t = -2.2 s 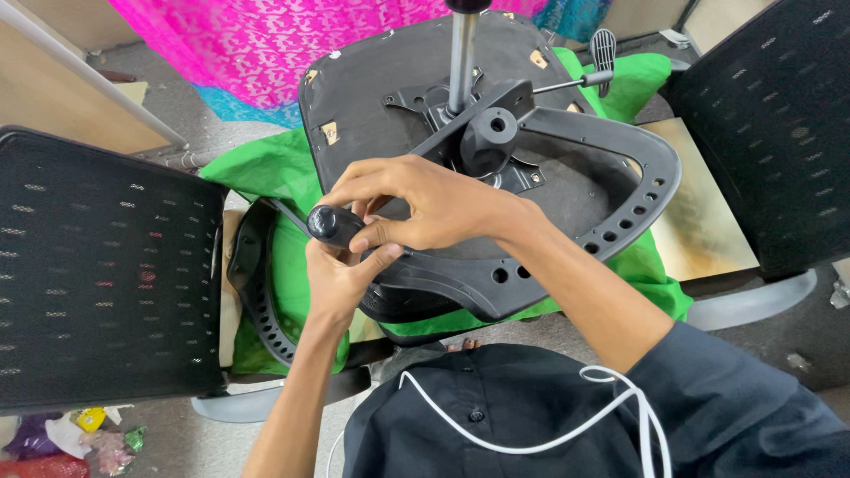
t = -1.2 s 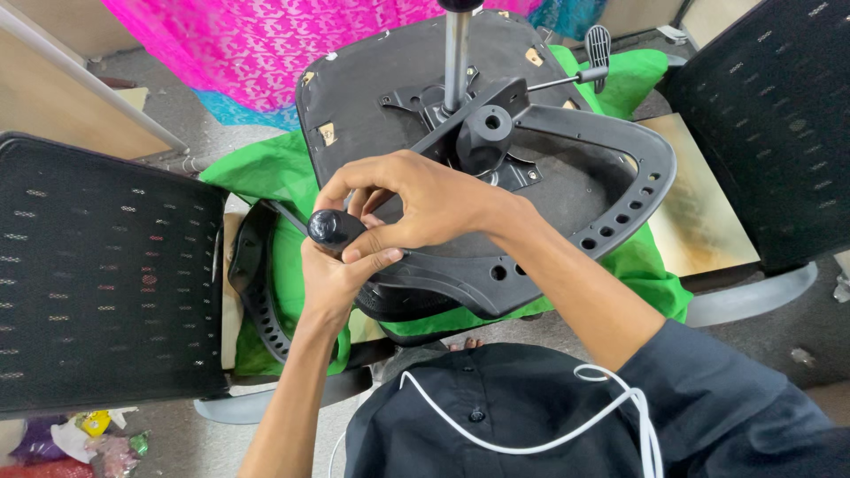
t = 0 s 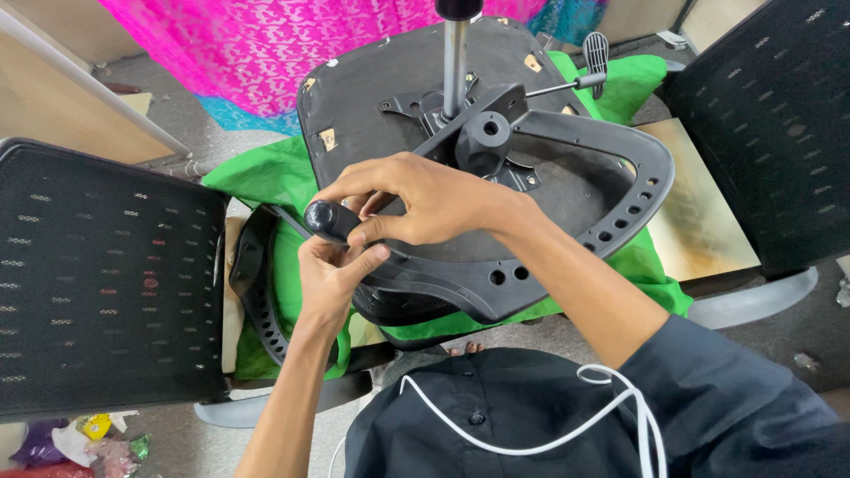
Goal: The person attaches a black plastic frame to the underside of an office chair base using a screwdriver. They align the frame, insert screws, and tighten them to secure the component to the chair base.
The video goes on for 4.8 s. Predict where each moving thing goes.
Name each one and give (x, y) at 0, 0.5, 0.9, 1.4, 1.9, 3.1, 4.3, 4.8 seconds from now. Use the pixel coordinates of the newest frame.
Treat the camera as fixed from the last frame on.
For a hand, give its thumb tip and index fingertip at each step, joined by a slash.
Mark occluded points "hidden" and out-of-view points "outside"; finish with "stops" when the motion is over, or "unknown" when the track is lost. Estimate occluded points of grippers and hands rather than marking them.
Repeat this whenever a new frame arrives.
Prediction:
black-handled screwdriver: (340, 226) (337, 232) (334, 230) (340, 224) (334, 238) (352, 223) (358, 219) (356, 213)
left hand: (386, 252)/(373, 232) (382, 246)/(366, 229) (397, 251)/(371, 229) (384, 249)/(376, 226) (389, 235)/(346, 189) (394, 257)/(380, 227) (392, 251)/(380, 229) (391, 246)/(380, 217)
right hand: (359, 244)/(319, 204) (352, 270)/(302, 206) (341, 261)/(303, 207) (356, 243)/(312, 197) (343, 273)/(305, 213) (359, 252)/(325, 200) (357, 255)/(328, 203) (374, 232)/(324, 189)

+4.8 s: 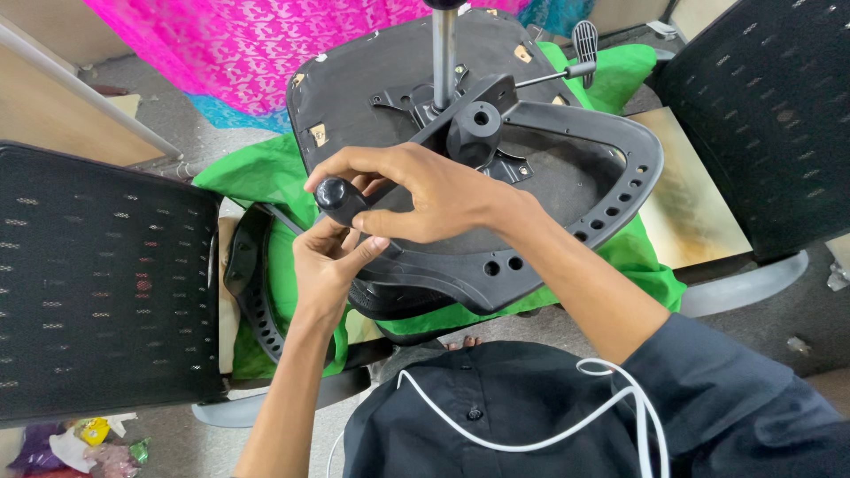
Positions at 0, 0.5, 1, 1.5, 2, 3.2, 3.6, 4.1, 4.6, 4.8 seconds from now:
black-handled screwdriver: (348, 208) (370, 185) (410, 171) (499, 169) (528, 198) (525, 202) (521, 204) (480, 172) (351, 169) (328, 170)
left hand: (385, 242)/(373, 213) (375, 234)/(374, 206) (379, 242)/(387, 209) (401, 255)/(402, 241) (401, 243)/(399, 234) (412, 216)/(401, 218) (369, 188)/(363, 188) (335, 239)/(340, 239) (342, 240)/(345, 244) (343, 240)/(345, 243)
right hand: (366, 228)/(314, 184) (376, 202)/(333, 149) (418, 180)/(393, 118) (526, 156)/(534, 110) (559, 189)/(575, 155) (558, 193)/(574, 162) (556, 196)/(572, 165) (493, 166)/(516, 122) (342, 166)/(351, 106) (316, 170)/(317, 106)

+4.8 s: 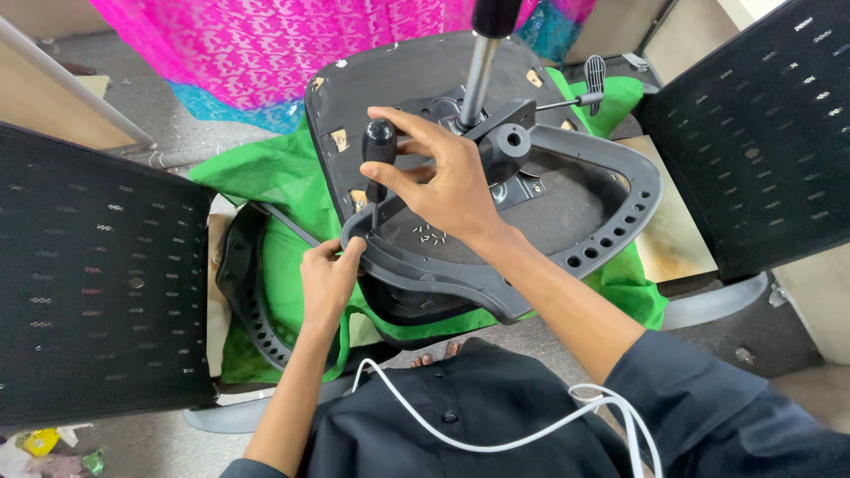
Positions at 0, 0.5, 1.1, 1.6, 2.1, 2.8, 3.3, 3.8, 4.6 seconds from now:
black-handled screwdriver: (377, 170) (360, 176) (323, 190) (336, 204) (306, 216) (294, 213) stops
left hand: (359, 241)/(357, 245) (358, 240)/(358, 246) (354, 239)/(346, 223) (347, 234)/(340, 222) (349, 243)/(331, 210) (325, 214)/(301, 188) (328, 212)/(301, 212) (329, 233)/(310, 192) (333, 233)/(309, 224)
right hand: (366, 169)/(372, 107) (351, 179)/(349, 113) (305, 201)/(289, 176) (301, 191)/(323, 203) (262, 205)/(268, 203) (265, 202)/(248, 194) (279, 238)/(264, 187) (293, 219)/(242, 185) (279, 243)/(258, 190)

